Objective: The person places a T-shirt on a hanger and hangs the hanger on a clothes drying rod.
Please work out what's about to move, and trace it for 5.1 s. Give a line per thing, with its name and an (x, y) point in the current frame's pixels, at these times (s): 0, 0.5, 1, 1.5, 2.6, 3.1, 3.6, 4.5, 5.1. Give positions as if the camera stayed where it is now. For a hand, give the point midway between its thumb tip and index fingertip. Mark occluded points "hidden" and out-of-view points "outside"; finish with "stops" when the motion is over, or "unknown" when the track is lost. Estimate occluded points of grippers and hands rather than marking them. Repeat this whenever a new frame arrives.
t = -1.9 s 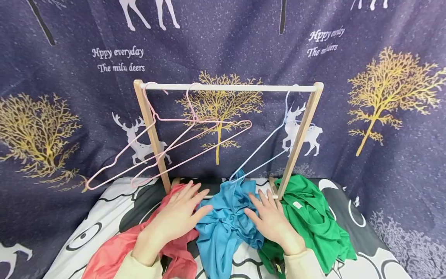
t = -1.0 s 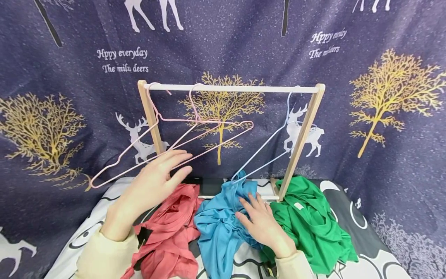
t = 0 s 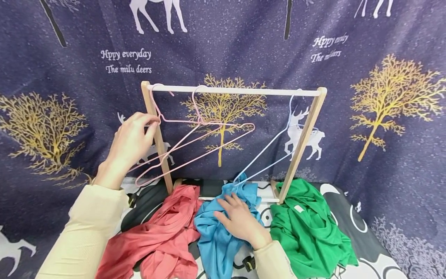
pink wire hanger: (162, 136) (161, 137) (162, 138) (161, 139) (158, 131) (143, 144) (119, 165) (84, 187) (72, 201)
left hand: (156, 120) (153, 122) (154, 131) (151, 135) (147, 126) (128, 138) (103, 164) (71, 184) (53, 195)
right hand: (215, 207) (200, 200) (192, 201) (190, 200) (184, 198) (182, 197) (180, 194) (187, 201) (189, 203)

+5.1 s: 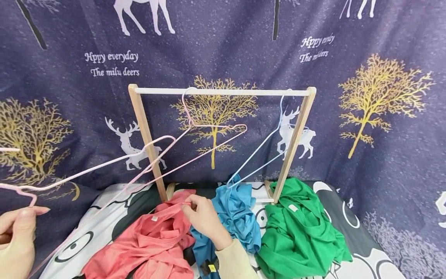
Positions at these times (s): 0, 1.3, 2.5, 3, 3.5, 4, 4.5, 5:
pink wire hanger: (56, 213) (115, 211) (133, 210) (156, 207) (148, 206) (139, 210) (152, 204) (160, 204)
coral red T-shirt: (150, 242) (167, 246) (174, 243) (176, 240) (177, 240) (176, 242) (178, 240) (183, 239)
left hand: (35, 208) (98, 207) (118, 207) (146, 203) (137, 204) (123, 206) (138, 200) (147, 201)
right hand: (183, 208) (220, 187) (228, 185) (217, 188) (213, 193) (209, 199) (217, 202) (220, 208)

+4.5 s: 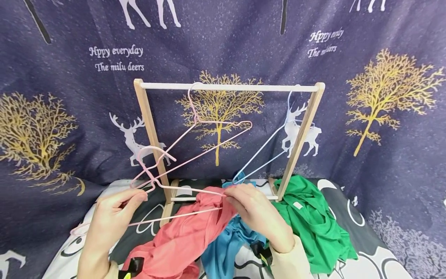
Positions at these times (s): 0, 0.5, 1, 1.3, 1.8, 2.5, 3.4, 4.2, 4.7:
pink wire hanger: (157, 200) (166, 200) (181, 204) (194, 206) (204, 205) (220, 206) (231, 198) (238, 194) (254, 187)
coral red T-shirt: (185, 236) (190, 235) (195, 236) (197, 237) (200, 235) (208, 234) (210, 224) (218, 215) (223, 218)
left hand: (144, 196) (152, 197) (168, 198) (183, 201) (195, 201) (214, 205) (204, 209) (227, 233) (203, 244)
right hand: (223, 199) (227, 204) (228, 201) (225, 201) (223, 195) (219, 197) (231, 190) (239, 187) (259, 179)

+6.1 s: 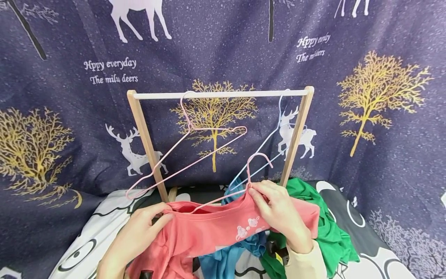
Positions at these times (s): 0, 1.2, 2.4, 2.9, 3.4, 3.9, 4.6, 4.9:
pink wire hanger: (245, 198) (231, 204) (220, 207) (210, 202) (206, 197) (204, 193) (209, 186) (209, 186)
coral red T-shirt: (209, 231) (212, 237) (211, 239) (207, 237) (203, 235) (200, 231) (197, 229) (197, 228)
left hand: (174, 215) (202, 215) (200, 211) (190, 206) (179, 201) (169, 201) (159, 200) (159, 202)
right hand: (248, 190) (233, 199) (225, 204) (231, 203) (237, 199) (241, 198) (248, 191) (250, 190)

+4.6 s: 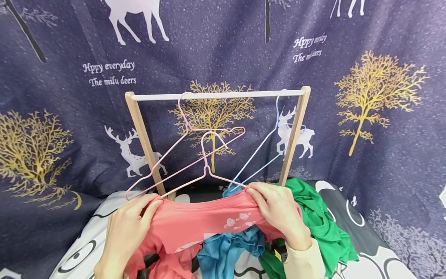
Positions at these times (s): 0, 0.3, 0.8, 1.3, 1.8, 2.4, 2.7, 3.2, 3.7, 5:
pink wire hanger: (207, 186) (207, 187) (205, 186) (196, 190) (176, 196) (144, 204) (135, 198) (130, 178) (177, 148) (194, 134)
coral red T-shirt: (195, 229) (195, 227) (193, 227) (182, 230) (154, 239) (119, 253) (107, 251) (112, 244) (157, 217) (181, 198)
left hand: (158, 200) (157, 202) (152, 203) (136, 209) (106, 213) (55, 224) (43, 224) (42, 217) (115, 189) (153, 160)
right hand: (246, 190) (248, 190) (247, 191) (239, 196) (222, 206) (186, 212) (178, 196) (178, 169) (210, 140) (221, 124)

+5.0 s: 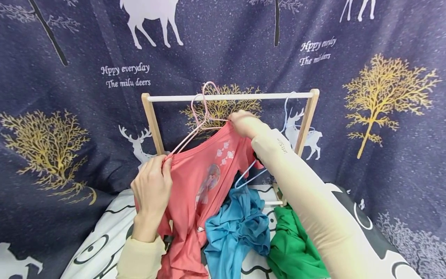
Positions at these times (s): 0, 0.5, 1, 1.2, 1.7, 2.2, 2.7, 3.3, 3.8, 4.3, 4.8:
pink wire hanger: (205, 134) (204, 138) (202, 140) stops
left hand: (166, 158) (166, 163) (167, 167) (164, 168) (153, 171) (149, 174) (156, 174) (196, 162) (235, 161) (251, 167) (256, 172)
right hand: (230, 125) (229, 127) (230, 128) (229, 129) (232, 131) (225, 140) (217, 165) (206, 188) (205, 200) (220, 206) (228, 198)

